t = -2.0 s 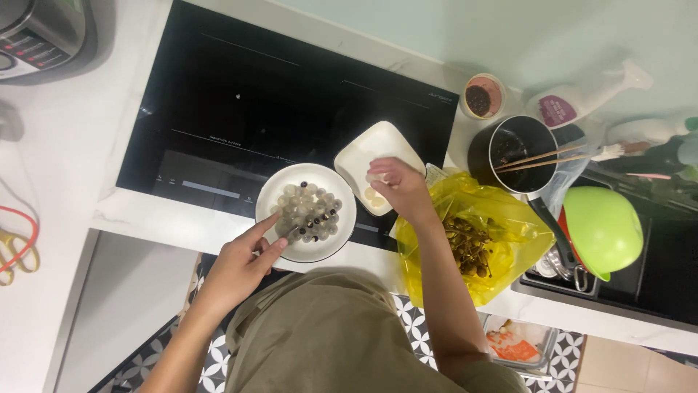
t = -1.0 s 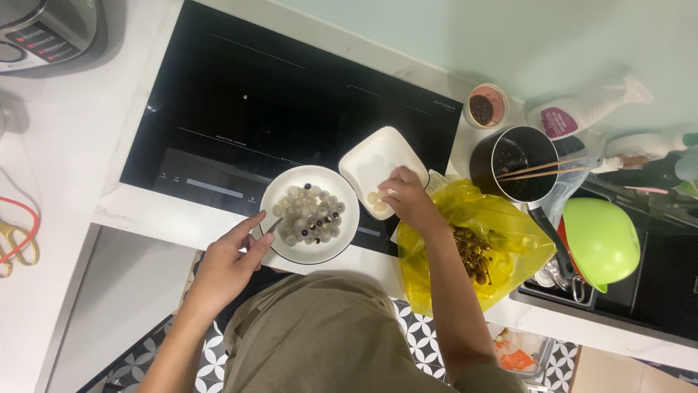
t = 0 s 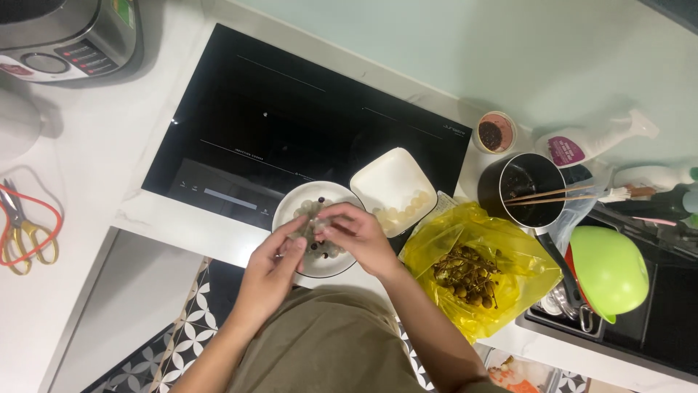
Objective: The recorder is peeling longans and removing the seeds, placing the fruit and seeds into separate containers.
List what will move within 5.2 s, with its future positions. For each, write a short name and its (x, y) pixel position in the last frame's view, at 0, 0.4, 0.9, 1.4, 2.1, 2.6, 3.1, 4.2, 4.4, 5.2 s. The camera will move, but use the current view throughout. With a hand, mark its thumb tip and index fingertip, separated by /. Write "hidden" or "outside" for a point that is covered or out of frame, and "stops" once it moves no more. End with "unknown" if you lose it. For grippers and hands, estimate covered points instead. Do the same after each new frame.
small paring knife: (294, 242) (328, 246) (339, 240) (342, 234) (351, 237) (342, 231) (351, 239) (353, 241) (356, 239) (322, 235)
peeled longan: (320, 226) (345, 230) (352, 223) (359, 218) (364, 222) (361, 212) (365, 222) (368, 224) (371, 224) (335, 225)
left hand: (301, 241)/(305, 220) (335, 261)/(337, 224) (342, 258)/(348, 224) (343, 249)/(348, 216) (351, 258)/(358, 221) (346, 247)/(349, 210) (354, 257)/(360, 220) (354, 259)/(359, 219) (354, 260)/(362, 222) (326, 245)/(326, 213)
right hand: (321, 230)/(318, 213) (347, 245)/(347, 222) (353, 241)/(356, 222) (356, 229)/(368, 206) (360, 235)/(367, 213) (361, 228)/(367, 207) (366, 237)/(365, 213) (368, 237)/(367, 212) (373, 236)/(370, 214) (346, 222)/(337, 214)

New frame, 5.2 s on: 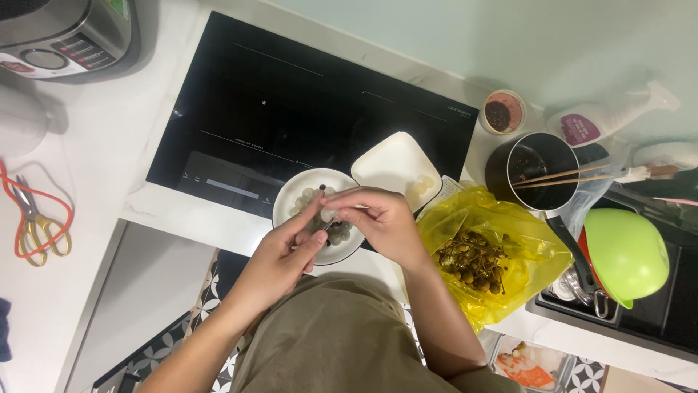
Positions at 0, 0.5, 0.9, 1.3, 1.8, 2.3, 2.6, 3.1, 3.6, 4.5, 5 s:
small paring knife: (316, 224) (315, 222) (302, 230) (310, 225) (323, 232) (322, 226) (312, 228) (299, 239) (291, 235) (276, 221) (281, 225)
peeled longan: (328, 213) (322, 210) (319, 222) (325, 212) (337, 216) (335, 213) (330, 213) (315, 227) (398, 183) hidden hidden
left hand: (320, 234)/(320, 201) (310, 225)/(315, 198) (308, 232)/(314, 206) (304, 231)/(311, 198) (322, 246)/(330, 209) (319, 237)/(327, 207) (315, 241)/(315, 201) (296, 253)/(302, 219) (283, 244)/(284, 219) (271, 228)/(273, 216) (275, 233)/(280, 221)
right hand: (339, 210)/(329, 202) (335, 211)/(328, 201) (334, 214)/(326, 212) (328, 217)/(326, 200) (338, 224)/(341, 200) (334, 223)/(336, 198) (336, 220)/(331, 202) (322, 229)/(305, 213) (389, 193)/(388, 172) (303, 222)/(302, 208) (324, 224)/(314, 209)

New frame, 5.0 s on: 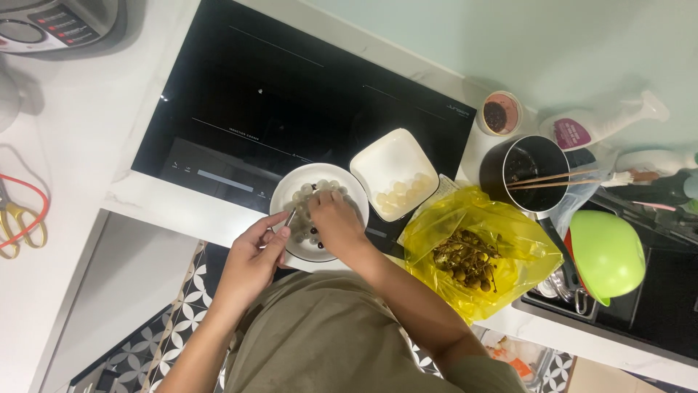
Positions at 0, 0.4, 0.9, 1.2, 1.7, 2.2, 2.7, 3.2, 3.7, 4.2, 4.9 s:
small paring knife: (288, 221) (314, 221) (343, 232) (350, 230) (353, 230) (358, 223) (359, 230) (362, 225) (359, 228) (365, 224) (358, 230)
peeled longan: hidden (335, 207) (359, 215) (363, 213) (368, 214) (371, 207) stops
left hand: (283, 228)/(286, 216) (312, 231)/(318, 207) (345, 252)/(352, 215) (350, 249)/(355, 210) (352, 251)/(360, 212) (359, 237)/(365, 202) (361, 250)/(369, 209) (361, 242)/(369, 207) (361, 248)/(367, 206) (365, 243)/(369, 207) (360, 247)/(367, 206)
right hand: (328, 220)/(318, 205) (340, 212)/(334, 196) (359, 229)/(358, 204) (361, 227)/(362, 203) (364, 226)/(367, 204) (366, 219)/(378, 193) (374, 228)/(378, 202) (371, 223)/(379, 201) (372, 226)/(377, 199) (369, 220)/(374, 198) (373, 226)/(376, 201)

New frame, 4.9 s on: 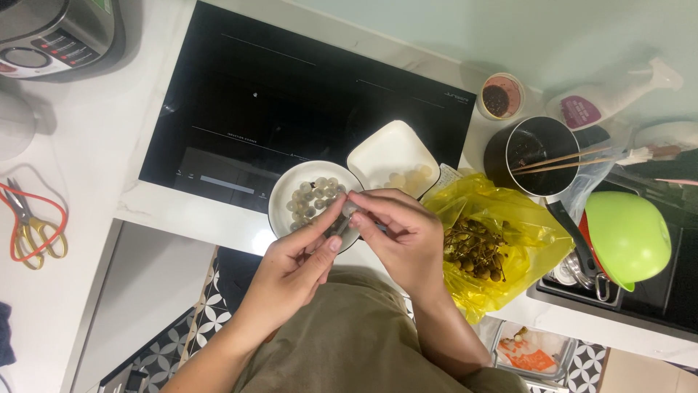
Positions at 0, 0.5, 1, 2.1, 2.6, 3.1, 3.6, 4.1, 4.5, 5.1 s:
small paring knife: (337, 228) (340, 224) (335, 223) (337, 223) (333, 229) (338, 224) (338, 232) (335, 229) (323, 229) (297, 232)
peeled longan: (350, 209) (351, 207) (348, 204) (352, 207) (350, 209) (353, 213) (351, 209) (349, 215) (339, 217) (308, 222)
left hand: (338, 246)/(346, 203) (341, 244)/(342, 204) (338, 243)/(338, 203) (336, 246)/(341, 202) (337, 245)/(344, 204) (336, 241)/(345, 203) (336, 249)/(342, 203) (333, 248)/(340, 213) (323, 243)/(332, 203) (294, 242)/(297, 195)
right hand: (352, 223)/(352, 197) (348, 219)/(351, 196) (344, 214)/(348, 192) (347, 214)/(351, 195) (349, 222)/(348, 197) (346, 223)/(352, 199) (351, 225)/(349, 199) (344, 226)/(344, 203) (350, 225)/(350, 207) (321, 223)/(318, 216)

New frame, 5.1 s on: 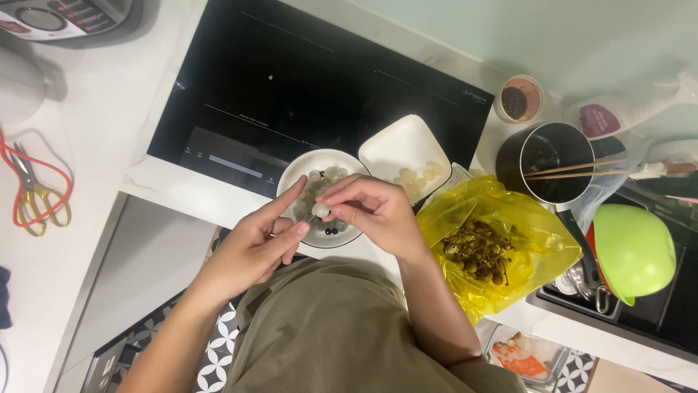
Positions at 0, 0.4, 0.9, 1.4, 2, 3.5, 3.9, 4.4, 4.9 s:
small paring knife: (309, 219) (304, 228) (297, 214) (317, 218) (300, 213) (321, 217) (332, 220) (337, 211) (339, 216)
peeled longan: (321, 210) (320, 218) (321, 193) (336, 199) hidden hidden hidden hidden hidden
peeled longan: hidden hidden hidden hidden hidden (339, 203) (347, 204) (350, 196) (354, 197)
dark longan seed: hidden (328, 223) (325, 205) (323, 208) hidden hidden hidden hidden hidden
left hand: (306, 229)/(310, 182) (299, 236)/(308, 198) (300, 224)/(298, 193) (318, 228)/(321, 199) (295, 224)/(287, 201) (324, 234)/(327, 199) (334, 239)/(342, 202) (338, 229)/(344, 194) (342, 234)/(350, 193)
right hand: (334, 212)/(331, 205) (329, 209)/(314, 198) (328, 199)/(322, 178) (331, 200)/(328, 185) (419, 167)/(416, 154) (346, 213)/(341, 193) (347, 218)/(347, 192) (345, 213)/(351, 186) (352, 214)/(357, 182)

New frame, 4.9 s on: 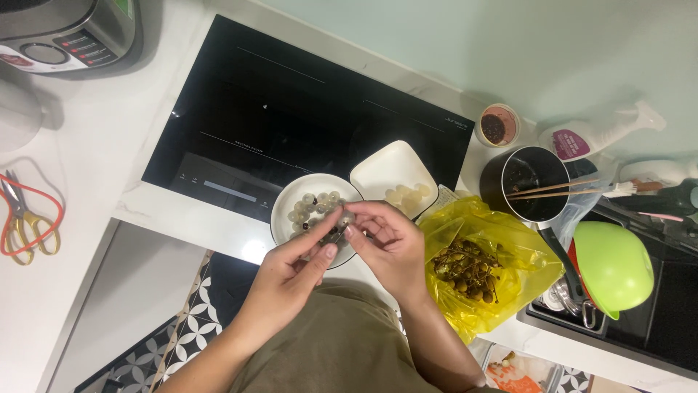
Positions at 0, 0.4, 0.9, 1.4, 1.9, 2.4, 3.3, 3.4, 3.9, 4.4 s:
right hand: (344, 236)/(347, 205) (344, 233)/(351, 210) (347, 231)/(351, 206) (349, 236)/(351, 209) (347, 231)/(362, 202) (352, 232)/(354, 210) (355, 234)/(356, 209) (352, 234)/(355, 211) (351, 234)/(350, 210) (352, 238)/(354, 214)

